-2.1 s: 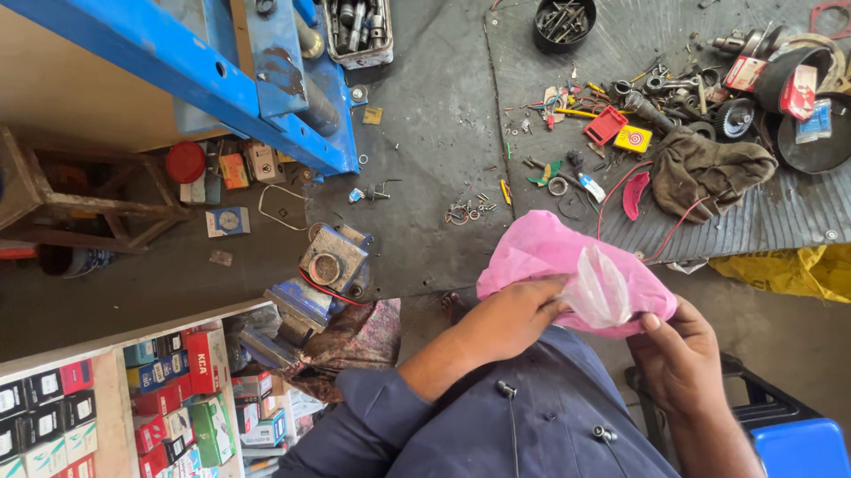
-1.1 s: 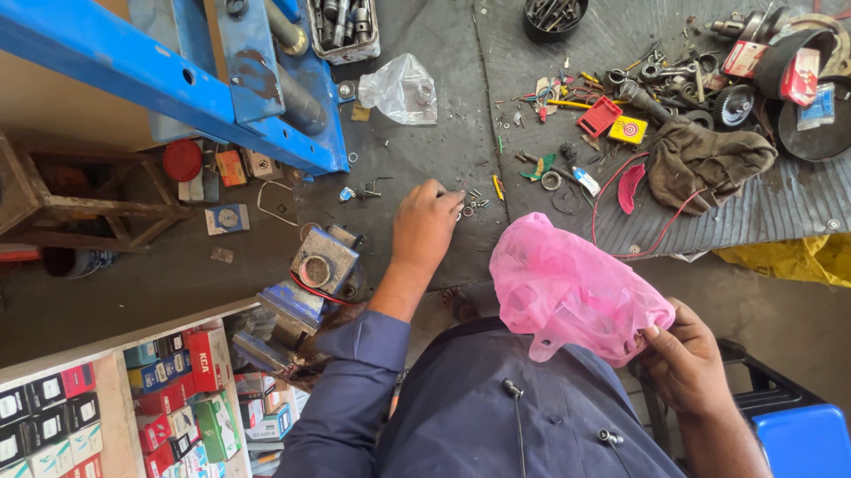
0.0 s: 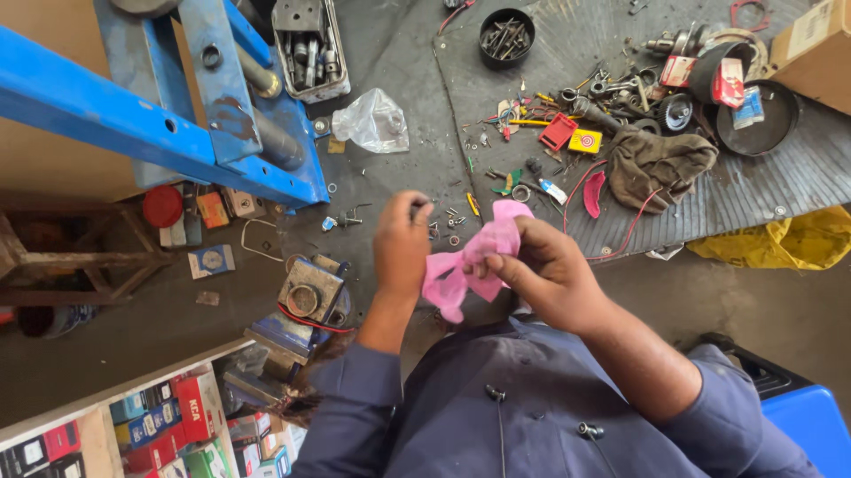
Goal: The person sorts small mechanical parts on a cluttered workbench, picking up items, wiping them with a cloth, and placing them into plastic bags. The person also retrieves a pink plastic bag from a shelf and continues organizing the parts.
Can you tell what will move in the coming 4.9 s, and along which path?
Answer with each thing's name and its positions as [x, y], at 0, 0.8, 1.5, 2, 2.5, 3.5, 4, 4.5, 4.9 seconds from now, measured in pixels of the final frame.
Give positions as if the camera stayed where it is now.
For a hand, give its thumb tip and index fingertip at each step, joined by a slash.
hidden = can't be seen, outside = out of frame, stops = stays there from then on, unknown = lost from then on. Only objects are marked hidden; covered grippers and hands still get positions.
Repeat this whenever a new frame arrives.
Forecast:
pink plastic bag: [476, 262] [461, 214] [461, 214] [461, 214] [461, 214] [461, 214] [454, 202] [520, 223] [544, 236]
small thin metal piece: [416, 210] [657, 354] [848, 302] hidden hidden hidden hidden hidden hidden
small dark bolt: hidden hidden hidden [771, 292] [692, 326] hidden hidden [388, 197] hidden
left hand: [430, 207]/[422, 200] [656, 348]/[646, 317] [844, 301]/[833, 277] [781, 298]/[778, 293] [698, 306]/[698, 301] [421, 270]/[391, 258] [444, 233]/[435, 223] [393, 193]/[381, 180] [367, 178]/[362, 179]
right hand: [493, 266]/[485, 253] [659, 365]/[663, 336] outside [777, 189]/[781, 187] [767, 174]/[760, 175] [618, 258]/[593, 237] [495, 188]/[487, 154] [588, 226]/[586, 212] [653, 254]/[650, 234]

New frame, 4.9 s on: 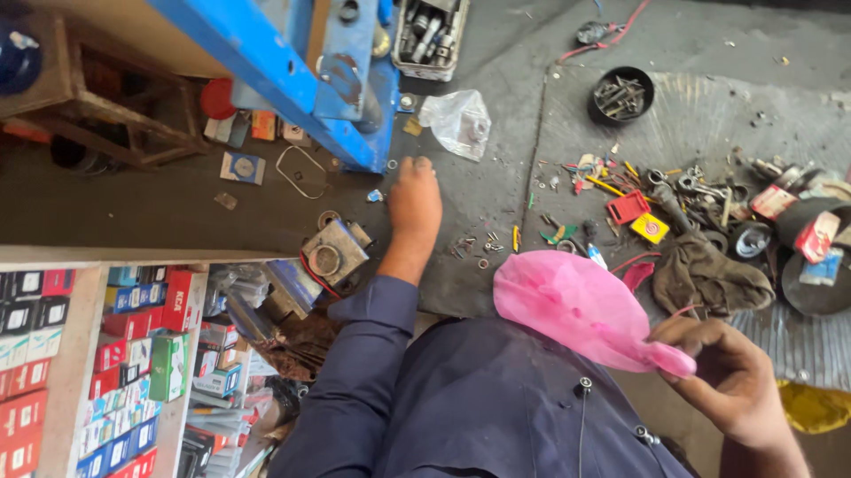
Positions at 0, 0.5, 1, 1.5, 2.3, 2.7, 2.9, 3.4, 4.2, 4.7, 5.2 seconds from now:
pink plastic bag: [574, 305] [561, 304] [562, 310] [601, 331] [637, 337] [633, 336] [633, 331] [632, 324] [627, 326] [715, 242] [623, 219]
short yellow stick: [516, 239] [516, 239] [516, 239] [516, 239] [516, 239] [516, 239] [516, 239] [516, 239] [509, 254] [505, 263] [440, 256]
left hand: [430, 171]/[425, 169] [426, 189]/[420, 171] [432, 188]/[426, 186] [589, 328]/[583, 317] [493, 247]/[500, 234] [486, 240]/[478, 243] [479, 244]/[478, 241] [479, 252]/[477, 244] [514, 265]/[522, 245] [503, 282]/[498, 251] [432, 260]/[437, 246]
right hand: [673, 374]/[680, 355] [629, 363]/[638, 348] [638, 369]/[641, 335] [658, 360]/[675, 360] [734, 380]/[752, 378] [718, 376]/[734, 377] [719, 372]/[734, 373] [716, 357]/[729, 357] [706, 358]/[721, 354] [721, 291]/[786, 264] [554, 366]/[554, 351]

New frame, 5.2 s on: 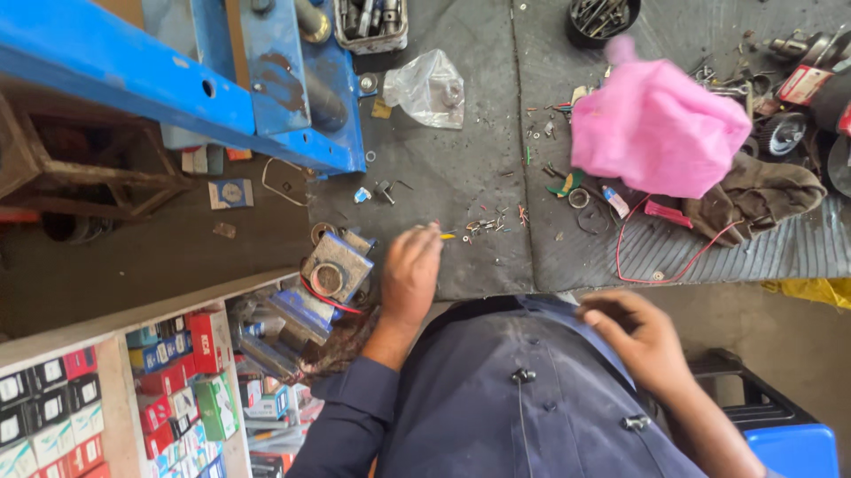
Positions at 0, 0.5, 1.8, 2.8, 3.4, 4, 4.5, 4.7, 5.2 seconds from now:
bunch of small screws and washers: [489, 224] [489, 224] [489, 224] [489, 224] [489, 224] [511, 263] [528, 292] [534, 303] [542, 310]
short yellow stick: [445, 236] [413, 222] stops
left hand: [438, 243]/[439, 227] [483, 252]/[481, 215] [490, 292]/[471, 254] [507, 300]/[499, 266] [535, 311]/[520, 265] [538, 321]/[525, 279] [539, 304]/[530, 263] [550, 266]/[527, 212] [536, 273]/[520, 223]
right hand: [593, 319]/[589, 302] [542, 306]/[520, 303] [535, 278]/[508, 278] [533, 259]/[507, 256] [534, 266]/[510, 261] [528, 268]/[505, 264] stops

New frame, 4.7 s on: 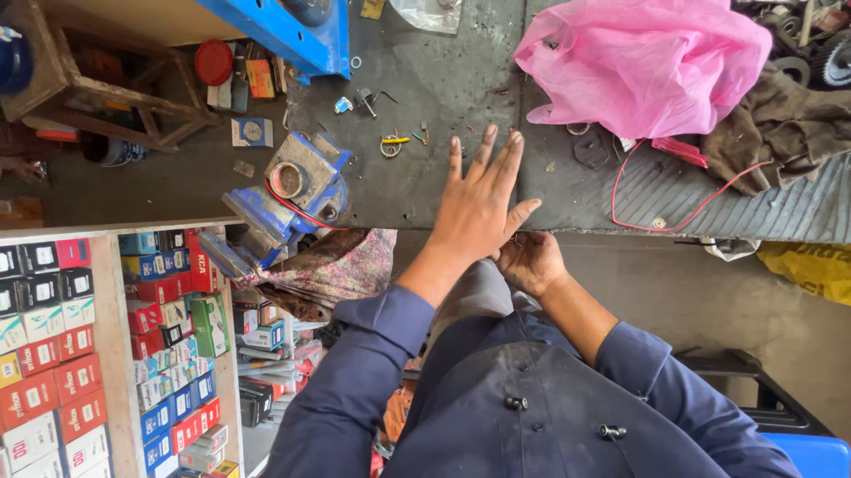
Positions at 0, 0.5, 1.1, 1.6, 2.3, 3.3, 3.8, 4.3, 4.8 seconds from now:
left hand: [536, 201]/[516, 136] [520, 208]/[508, 147] [505, 195]/[506, 149] [516, 181]/[509, 126] [509, 221]/[509, 169] [478, 260]/[494, 235] [594, 277]/[621, 276] [657, 288]/[684, 283] [662, 193]/[666, 180]
right hand: [524, 225]/[496, 216] [523, 221]/[496, 212] [526, 218]/[499, 211] [521, 225]/[505, 228] [528, 220]/[508, 216] [547, 236]/[528, 242] [805, 334]/[744, 320] outside/[826, 288] [769, 296]/[770, 280]

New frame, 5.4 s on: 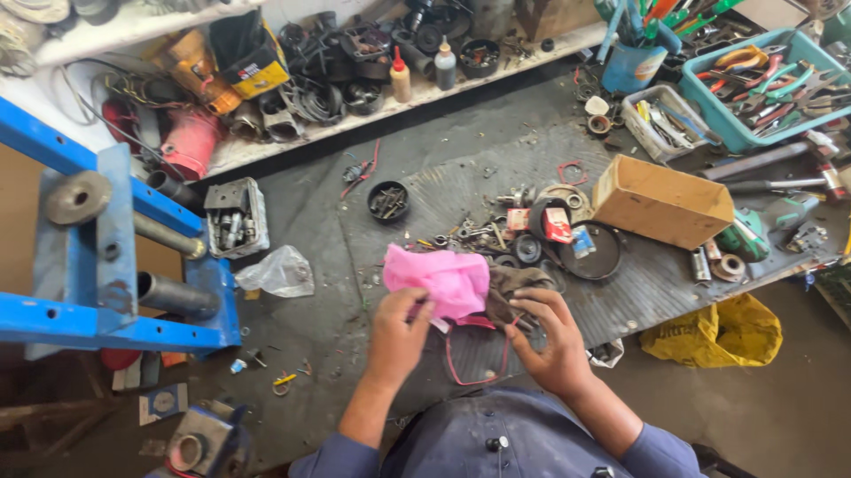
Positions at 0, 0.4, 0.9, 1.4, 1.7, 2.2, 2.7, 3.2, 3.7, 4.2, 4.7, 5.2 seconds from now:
pink plastic bag: [439, 281] [437, 301] [450, 305] [469, 340] [463, 335] [467, 351] [478, 343] [489, 347] [489, 347] [489, 347] [489, 347] [479, 344]
small shiny metal bearing: hidden hidden hidden hidden hidden hidden [427, 258] [460, 320] [606, 424] hidden hidden hidden
thin dark ring: hidden hidden hidden hidden hidden hidden hidden hidden [454, 312] [400, 307] [327, 330] [324, 295]
left hand: [431, 304]/[425, 292] [440, 341]/[461, 331] [442, 362]/[451, 299] [449, 401]/[446, 343] [434, 397]/[438, 335] [427, 261]/[430, 243] [435, 263]/[430, 251] [467, 328]/[465, 308] [466, 325]/[464, 317] [396, 316]/[392, 306] [334, 334]/[330, 314] [451, 367]/[445, 347]
right hand: [508, 328]/[515, 301] [478, 331]/[487, 311] [483, 347]/[484, 324] [504, 329]/[516, 321] [521, 342]/[518, 324] [507, 377]/[501, 355] [514, 361]/[517, 344] [534, 337]/[538, 311] [610, 400]/[599, 413] [693, 393]/[662, 416] [656, 378]/[682, 390] [518, 376]/[525, 346]

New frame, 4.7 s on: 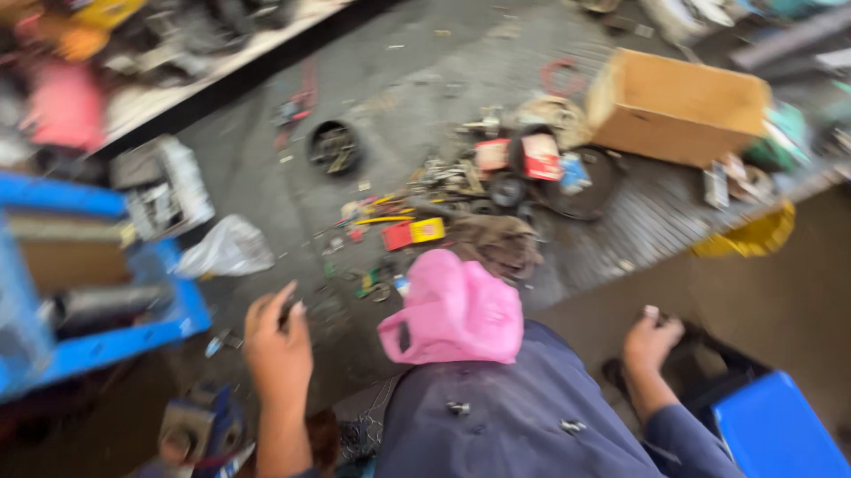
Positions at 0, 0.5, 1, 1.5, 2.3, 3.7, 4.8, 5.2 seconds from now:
pink plastic bag: [455, 312] [456, 302] [363, 340] [276, 335] stops
dirty brown cloth: [495, 244] [495, 244] [495, 244] [495, 244] [495, 244] [500, 243] [389, 273] [351, 272]
small metal connecting rod: [442, 173] [442, 173] [442, 173] [441, 172] [557, 261] hidden hidden hidden
thin dark ring: [286, 311] [273, 276] [273, 276] hidden hidden hidden hidden hidden
thin red wire: hidden hidden hidden [428, 349] hidden hidden [430, 321] [448, 293]
left hand: [298, 309]/[289, 288] [427, 333]/[419, 310] [256, 353]/[259, 329] [283, 349]/[266, 331] [512, 269]/[518, 252] [510, 253]/[480, 220] [325, 238]/[364, 234] [344, 268]/[318, 229]
right hand: [652, 295]/[678, 302] [501, 329]/[508, 295] [431, 277]/[424, 258] [453, 183]/[451, 168] [567, 263]/[546, 256] [684, 275]/[656, 268] [453, 354]/[426, 302] [476, 287]/[466, 252]

